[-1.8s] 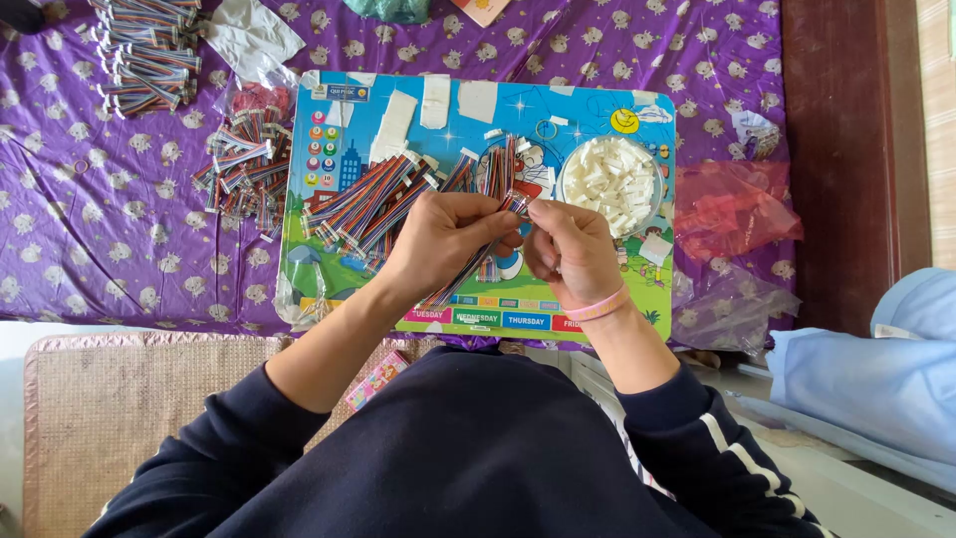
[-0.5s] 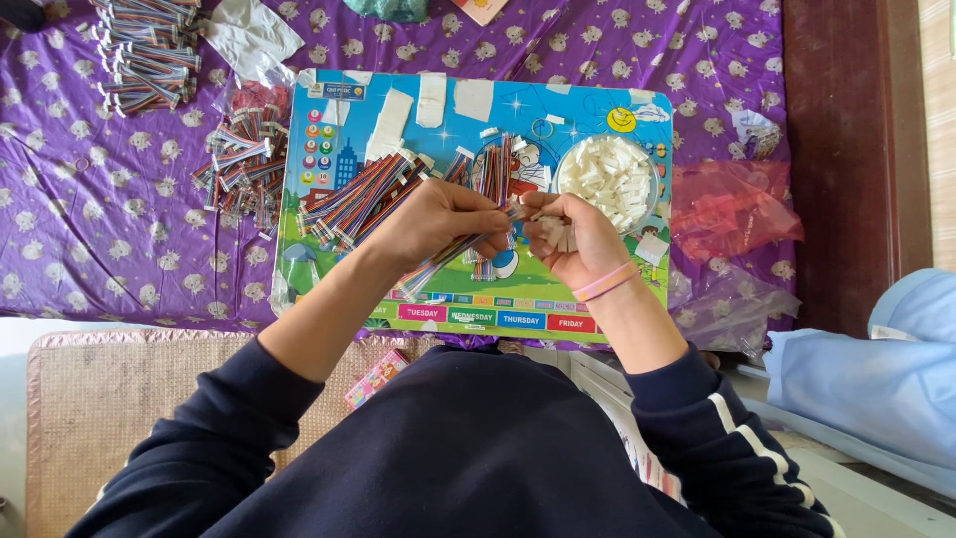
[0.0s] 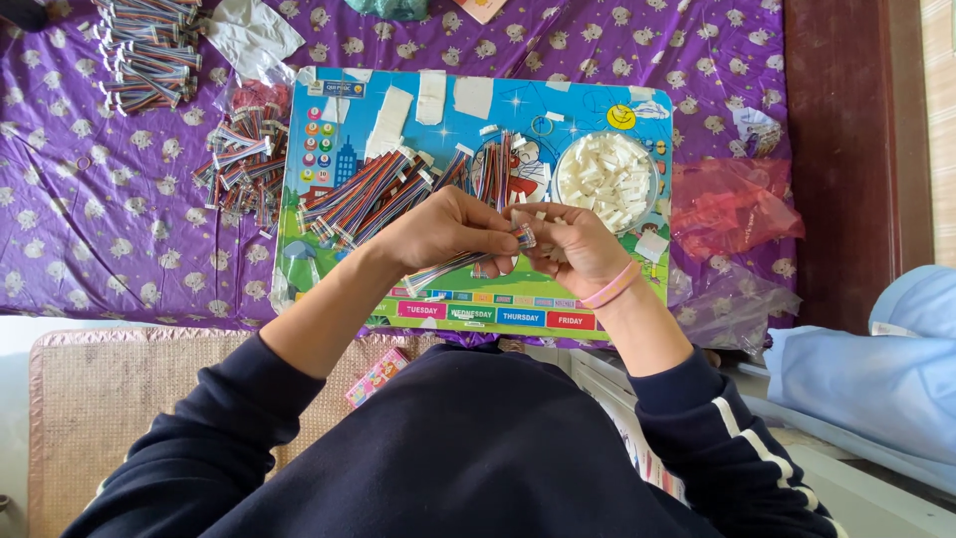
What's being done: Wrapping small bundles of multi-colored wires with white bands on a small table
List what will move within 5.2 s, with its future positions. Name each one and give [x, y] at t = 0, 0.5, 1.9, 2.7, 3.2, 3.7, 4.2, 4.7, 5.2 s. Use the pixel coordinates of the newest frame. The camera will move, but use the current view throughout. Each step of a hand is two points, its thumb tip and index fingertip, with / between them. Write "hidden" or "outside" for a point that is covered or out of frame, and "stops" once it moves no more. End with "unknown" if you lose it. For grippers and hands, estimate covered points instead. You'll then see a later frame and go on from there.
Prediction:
multi-colored wire bundle: [462, 260] [447, 250] [434, 251] [440, 250] [497, 233] [495, 224] [349, 193] stops
multi-colored wire bundle: hidden hidden hidden hidden hidden hidden hidden [517, 192] [493, 163]
handful of small white connectors: [556, 248] [568, 255] [560, 260] hidden hidden hidden [579, 234] hidden hidden
left hand: [514, 247]/[521, 248] [505, 251]/[510, 248] [498, 250]/[501, 250] [494, 239]/[503, 256] [508, 233]/[508, 262] [500, 228]/[490, 247] [515, 218]/[482, 222] [512, 213]/[508, 227] [514, 201]/[519, 216]
right hand: [521, 222]/[511, 210] [530, 237]/[521, 220] [519, 240]/[514, 229] [519, 236]/[521, 232] [520, 236]/[523, 231] [509, 230]/[513, 227] [564, 189]/[552, 192] [520, 215]/[507, 220] [501, 244]/[500, 245]

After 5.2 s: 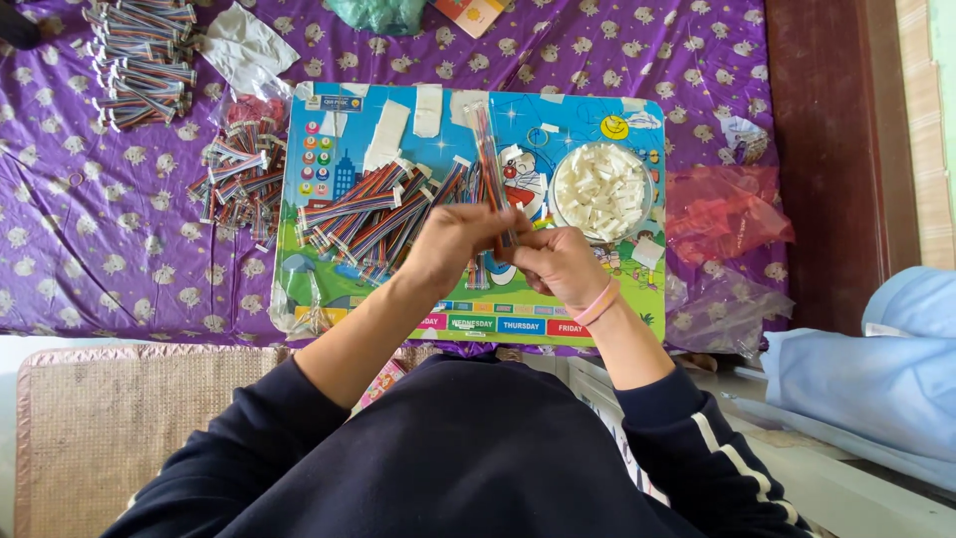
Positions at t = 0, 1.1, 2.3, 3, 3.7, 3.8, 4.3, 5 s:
multi-colored wire bundle: [491, 176] [484, 206] [516, 236] [504, 245] [509, 244] [504, 242] [492, 193] [478, 242]
left hand: [513, 213]/[519, 227] [483, 167]/[496, 178] [503, 201]/[498, 211] [500, 184]/[495, 175] [511, 217]/[514, 246] [517, 210]/[527, 239] [509, 217]/[515, 239] [506, 181]/[517, 195]
right hand: [501, 255]/[500, 256] [502, 269]/[511, 283] [502, 229]/[510, 243] [496, 239]/[502, 249] [499, 238]/[504, 253] [494, 238]/[503, 260] [492, 270]/[504, 291] [523, 252]/[519, 280]

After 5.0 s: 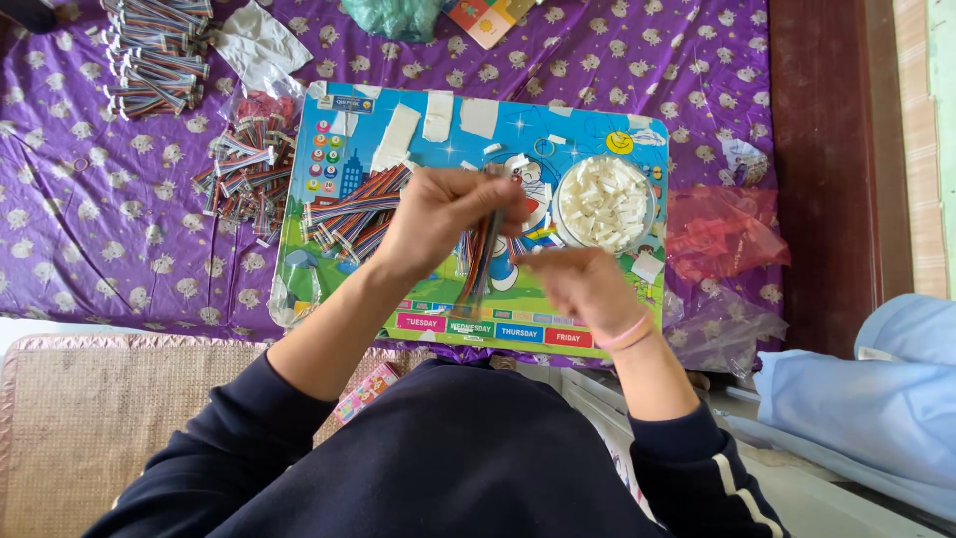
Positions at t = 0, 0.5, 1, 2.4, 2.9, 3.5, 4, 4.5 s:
multi-colored wire bundle: [484, 244] [486, 278] [487, 276] [478, 281] [480, 283] [468, 272] [496, 247] [463, 279]
left hand: [515, 185]/[525, 201] [531, 242]/[528, 260] [533, 235]/[531, 256] [526, 244]/[523, 260] [531, 241]/[533, 254] [523, 241]/[527, 252] [526, 236]/[530, 246] [516, 259]/[519, 267]
right hand: [527, 258]/[522, 284] [527, 210]/[522, 214] [535, 208]/[528, 210] [529, 211]/[531, 246] [528, 199]/[524, 218] [531, 210]/[522, 230] [541, 218]/[544, 260] [535, 250]/[509, 229]

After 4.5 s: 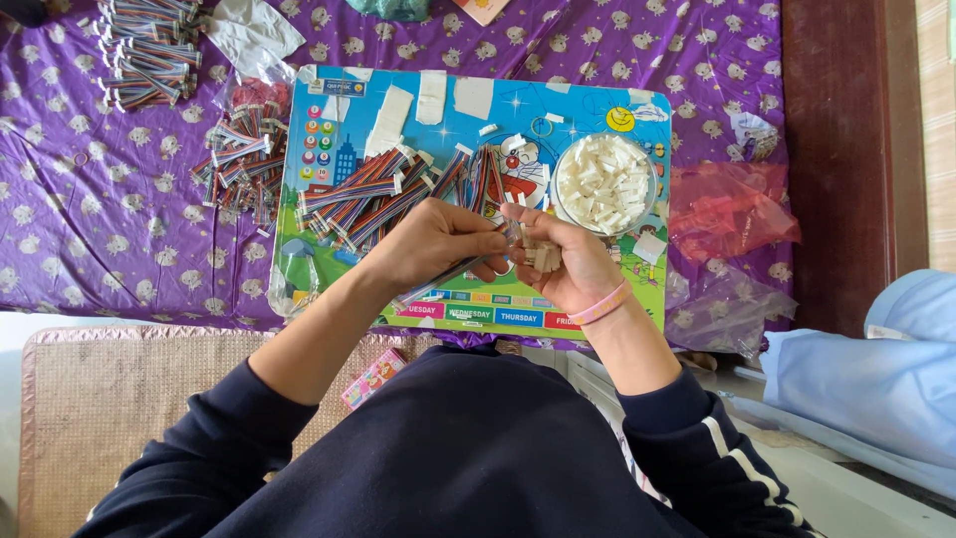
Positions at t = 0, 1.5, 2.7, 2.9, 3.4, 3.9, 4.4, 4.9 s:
multi-colored wire bundle: [456, 266] [418, 264] [423, 257] [424, 260] [434, 258] [436, 255] [476, 242] [498, 228]
left hand: [508, 245]/[512, 252] [483, 261]/[490, 265] [481, 217]/[489, 226] [487, 215]/[497, 227] [483, 216]/[490, 241] [486, 215]/[493, 240] [499, 228]/[507, 247] [511, 224]/[507, 243]
right hand: [529, 235]/[504, 213] [510, 254]/[502, 240] [509, 234]/[510, 226] [516, 234]/[516, 226] [524, 235]/[522, 230] [523, 240]/[520, 231] [518, 238]/[518, 229] [521, 231]/[523, 221]

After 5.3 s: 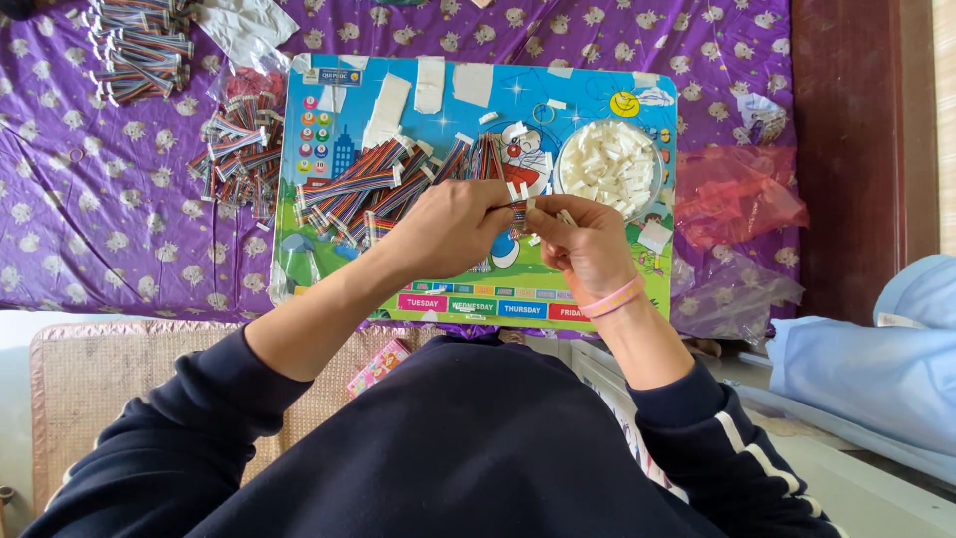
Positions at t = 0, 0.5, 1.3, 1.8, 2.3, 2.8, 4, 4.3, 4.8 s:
multi-colored wire bundle: [511, 220] [511, 218] [401, 181] [378, 197] stops
multi-colored wire bundle: hidden hidden [464, 199] [469, 199] [518, 171] [534, 133] [484, 239] stops
left hand: [508, 206]/[493, 235] [513, 218]/[492, 239] [430, 153]/[425, 166] [469, 224]/[452, 234] [517, 180]/[528, 197] [550, 199]/[537, 226] [533, 197]/[530, 204] [531, 199]/[530, 210] [530, 201]/[529, 215]
right hand: [525, 215]/[528, 209] [527, 219]/[530, 214] [561, 177]/[539, 203] [551, 193]/[531, 186] [525, 207]/[515, 224] [534, 218]/[532, 225] [533, 156]/[540, 197] [535, 158]/[548, 207] [531, 158]/[545, 210]

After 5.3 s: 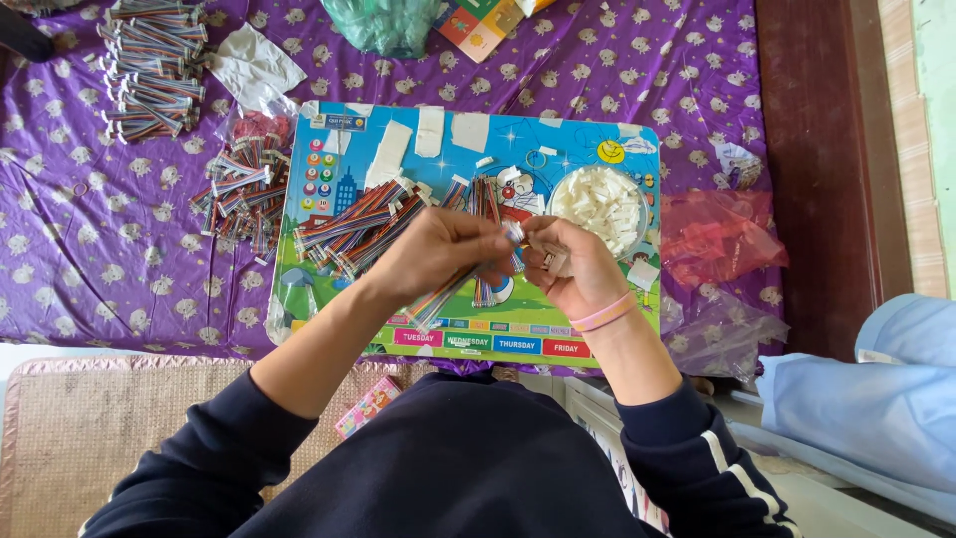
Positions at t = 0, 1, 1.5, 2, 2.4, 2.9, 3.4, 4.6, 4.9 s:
multi-colored wire bundle: [457, 279] [454, 287] [440, 277] [436, 278] [436, 279] [434, 281] [432, 284] [501, 223] [504, 225]
handful of small white connectors: [554, 262] [560, 282] [568, 282] [560, 270] [554, 260] [553, 265] [546, 267] [559, 230] [557, 230]
left hand: [512, 244]/[517, 255] [515, 274]/[519, 281] [502, 282]/[505, 284] [500, 286]/[503, 286] [499, 284]/[501, 282] [496, 285]/[501, 287] [489, 281]/[492, 286] [509, 229]/[496, 243] [513, 233]/[503, 257]
right hand: [536, 238]/[522, 225] [525, 265]/[513, 253] [526, 267]/[516, 251] [527, 270]/[515, 251] [520, 270]/[513, 255] [517, 282]/[513, 269] [504, 279]/[506, 267] [517, 232]/[522, 222] [516, 231]/[523, 225]

